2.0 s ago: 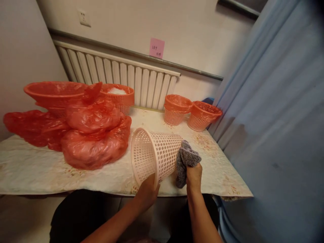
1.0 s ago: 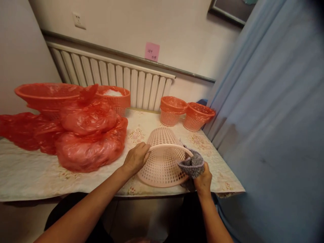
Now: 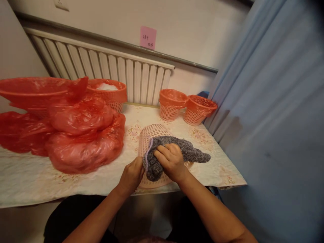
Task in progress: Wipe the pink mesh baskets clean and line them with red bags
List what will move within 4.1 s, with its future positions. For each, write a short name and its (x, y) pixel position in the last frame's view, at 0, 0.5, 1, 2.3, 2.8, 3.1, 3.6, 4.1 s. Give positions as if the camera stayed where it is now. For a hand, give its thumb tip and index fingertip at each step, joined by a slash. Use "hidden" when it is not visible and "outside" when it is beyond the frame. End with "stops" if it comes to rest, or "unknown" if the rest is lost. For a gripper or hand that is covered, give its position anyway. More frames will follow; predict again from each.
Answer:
pink mesh basket: (158, 154) (156, 155) (148, 158) (143, 161) (145, 160) (150, 160) (148, 141) (152, 138)
gray cleaning cloth: (170, 154) (176, 155) hidden (172, 168) (173, 175) (183, 168) (200, 158) (185, 167)
left hand: (142, 165)/(145, 167) (138, 168)/(141, 165) (121, 179)/(120, 175) (111, 182)/(114, 164) (114, 190)/(112, 170) (119, 192)/(122, 177) (124, 165)/(130, 162) (129, 147)/(136, 154)
right hand: (158, 156)/(154, 155) (180, 152)/(179, 145) unknown

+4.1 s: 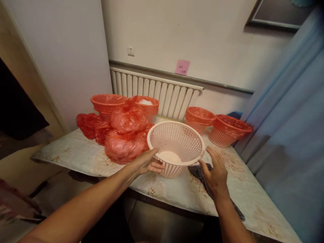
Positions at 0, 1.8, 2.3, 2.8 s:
pink mesh basket: (175, 148) (184, 149) stops
red plastic bag: (87, 125) hidden (93, 128) (129, 162)

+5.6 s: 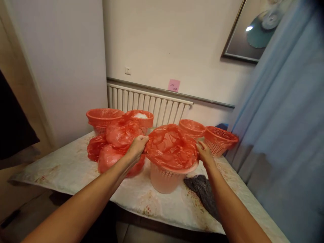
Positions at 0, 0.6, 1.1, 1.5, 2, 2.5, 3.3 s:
red plastic bag: (171, 148) (169, 151) (171, 154) (173, 153) (174, 149) (176, 150) (175, 157)
left hand: (151, 140)/(148, 143) (153, 146)/(150, 144) (163, 141)/(164, 140) unknown
right hand: (195, 144)/(196, 142) (183, 150)/(182, 142) (184, 155)/(181, 148) (191, 153)/(190, 148) (207, 153)/(207, 151) (207, 160)/(206, 157) (196, 157)/(196, 153)

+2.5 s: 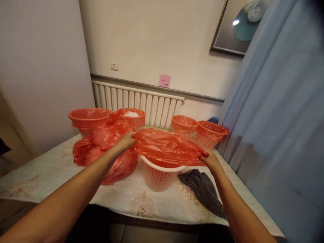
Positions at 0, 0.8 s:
red plastic bag: (168, 148) (167, 156)
left hand: (139, 142)/(140, 141) (149, 138)/(148, 137)
right hand: (198, 156)/(198, 152) (188, 153)/(187, 150)

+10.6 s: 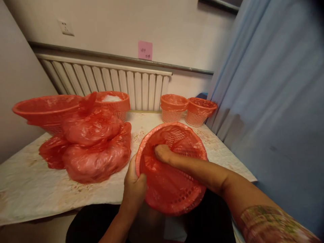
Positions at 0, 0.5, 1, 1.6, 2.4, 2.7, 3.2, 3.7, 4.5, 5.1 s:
pink mesh basket: (171, 169) (162, 152) (155, 143) (155, 143) (156, 149) (157, 149) (159, 150) (160, 151) (156, 150) (156, 148)
red plastic bag: (171, 169) (162, 152) (155, 136) (154, 136) (155, 142) (156, 142) (158, 143) (159, 144) (155, 143) (156, 141)
left hand: (145, 173)/(143, 150) (136, 155)/(136, 138) unknown

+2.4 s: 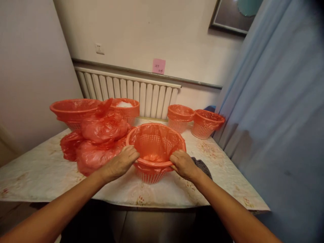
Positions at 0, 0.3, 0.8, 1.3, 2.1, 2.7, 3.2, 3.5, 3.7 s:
pink mesh basket: (155, 153) (156, 152) (158, 154) (158, 155) (155, 154) (155, 152) (203, 134) (220, 139) (224, 143)
red plastic bag: (155, 146) (156, 146) (158, 147) (158, 149) (155, 147) (156, 146) (206, 129) (223, 134) (228, 137)
left hand: (139, 160)/(139, 163) (150, 171)/(150, 171) (151, 171)/(154, 165) (145, 168)/(149, 166) (146, 167)/(147, 170) (112, 157)/(114, 148) (151, 173)/(149, 168) (150, 175)/(150, 169) (150, 175)/(149, 170)
right hand: (167, 165)/(170, 164) (155, 169)/(159, 170) (162, 169)/(165, 169) (168, 169)/(172, 168) (158, 171)/(162, 169) (170, 160)/(172, 164) (216, 142)/(218, 146) (229, 145)/(231, 148) (232, 147)/(233, 149)

